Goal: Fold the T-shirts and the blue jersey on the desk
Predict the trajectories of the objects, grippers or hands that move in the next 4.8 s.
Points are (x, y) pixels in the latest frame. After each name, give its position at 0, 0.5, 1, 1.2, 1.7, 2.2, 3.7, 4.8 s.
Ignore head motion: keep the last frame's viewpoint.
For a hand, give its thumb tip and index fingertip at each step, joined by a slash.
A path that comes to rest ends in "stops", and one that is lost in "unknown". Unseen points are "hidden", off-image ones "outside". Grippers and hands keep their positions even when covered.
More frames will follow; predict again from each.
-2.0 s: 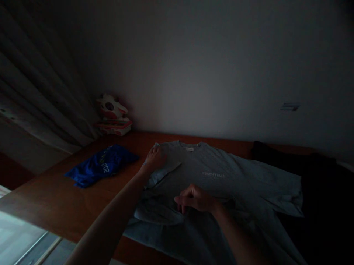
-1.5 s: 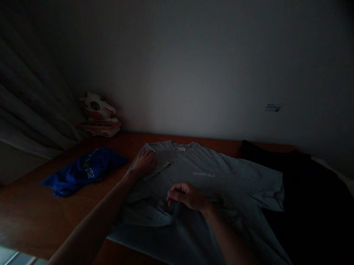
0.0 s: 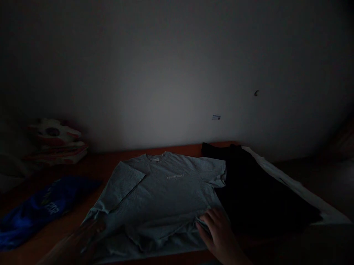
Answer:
gray Essentials T-shirt: (163, 199) (167, 199) (166, 201) (164, 200) (160, 202) stops
left hand: (94, 244)/(108, 231) (167, 189)/(171, 186) (157, 177)/(158, 174) (151, 174)/(152, 173) (150, 174)/(151, 172) (154, 175)/(156, 173) (196, 175)/(200, 169) (119, 231)/(117, 223)
right hand: (199, 223)/(200, 224) (222, 198)/(222, 196) (217, 166)/(221, 169) (213, 162)/(213, 164) (201, 193)/(194, 183) (204, 192)/(200, 188) (205, 192)/(202, 190) (200, 192)/(202, 193)

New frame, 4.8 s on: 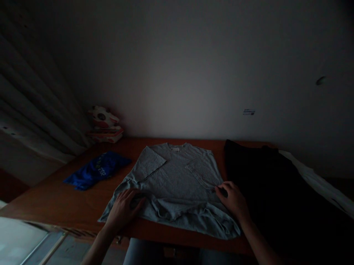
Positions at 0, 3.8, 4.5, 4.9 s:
left hand: (143, 200)/(142, 193) (119, 189)/(116, 191) (116, 191)/(116, 194) (116, 192)/(116, 193)
right hand: (216, 188)/(218, 189) (232, 213)/(236, 216) (234, 217)/(241, 219) (234, 216)/(243, 223)

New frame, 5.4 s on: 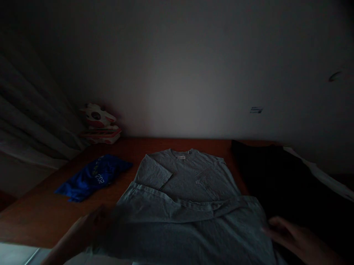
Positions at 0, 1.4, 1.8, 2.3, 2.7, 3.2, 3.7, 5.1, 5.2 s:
gray Essentials T-shirt: (181, 210) (186, 193) (186, 180) (185, 179) (187, 210) (185, 211) (187, 205) stops
left hand: (113, 215)/(108, 219) (130, 150)/(129, 152) (147, 161)/(147, 157) (125, 193)/(123, 190) unknown

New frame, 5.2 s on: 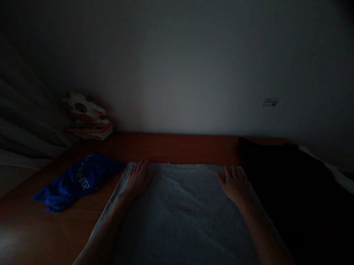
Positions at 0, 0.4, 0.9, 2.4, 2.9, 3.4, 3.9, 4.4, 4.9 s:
gray Essentials T-shirt: (185, 215) (185, 215) (184, 215) (208, 250) hidden outside hidden hidden hidden
blue jersey: (79, 180) (79, 180) (79, 180) (79, 180) (79, 180) (79, 180) (79, 180) (79, 180) (69, 186)
right hand: (217, 174)/(226, 167) (218, 172)/(220, 167) (217, 172)/(219, 168) (241, 201)/(239, 193) (308, 249)/(293, 234) outside (251, 204)/(246, 197) (222, 184)/(221, 184) (220, 185)/(221, 184)

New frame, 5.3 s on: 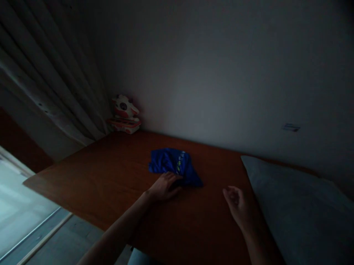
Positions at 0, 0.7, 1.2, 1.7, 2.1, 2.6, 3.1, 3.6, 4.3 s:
blue jersey: (174, 166) (198, 180) (199, 196) (202, 197) (199, 185) (201, 184) (206, 180) (195, 188) (191, 180)
left hand: (179, 189)/(183, 179) (189, 182)/(191, 183) (174, 162)/(178, 158) (191, 189)/(192, 188) (163, 160)/(161, 159) (187, 193)/(192, 186) (157, 158)/(159, 165) (188, 191)/(191, 181) (179, 181)/(183, 174)
right hand: (225, 190)/(227, 188) (211, 204)/(209, 193) (241, 188)/(228, 178) (219, 194)/(217, 190) (246, 193)/(245, 188) (216, 201)/(218, 191) (261, 195)/(260, 194) (226, 201)/(224, 193) (235, 192)/(241, 187)

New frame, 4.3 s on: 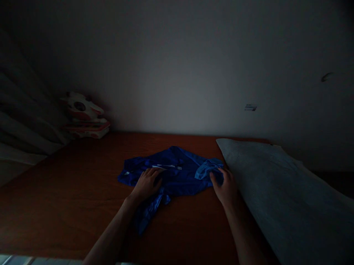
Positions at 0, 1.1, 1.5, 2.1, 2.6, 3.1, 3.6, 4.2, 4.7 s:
blue jersey: (171, 175) (172, 178) (170, 196) (163, 189) (169, 188) (170, 190) (172, 196) (172, 199) (173, 189)
left hand: (161, 179)/(164, 170) (153, 176)/(151, 169) (167, 190)/(170, 176) (154, 176)/(157, 167) (160, 182)/(164, 173) (152, 177)/(154, 169) (154, 167)/(159, 162) (153, 173)/(155, 172) (159, 147)/(156, 137)
right hand: (212, 175)/(218, 168) (196, 206)/(201, 200) (188, 197)/(187, 191) (191, 184)/(191, 180) (215, 156)/(211, 157) (201, 177)/(201, 173) (204, 173)/(201, 166) (205, 172)/(205, 173) (199, 159)/(198, 152)

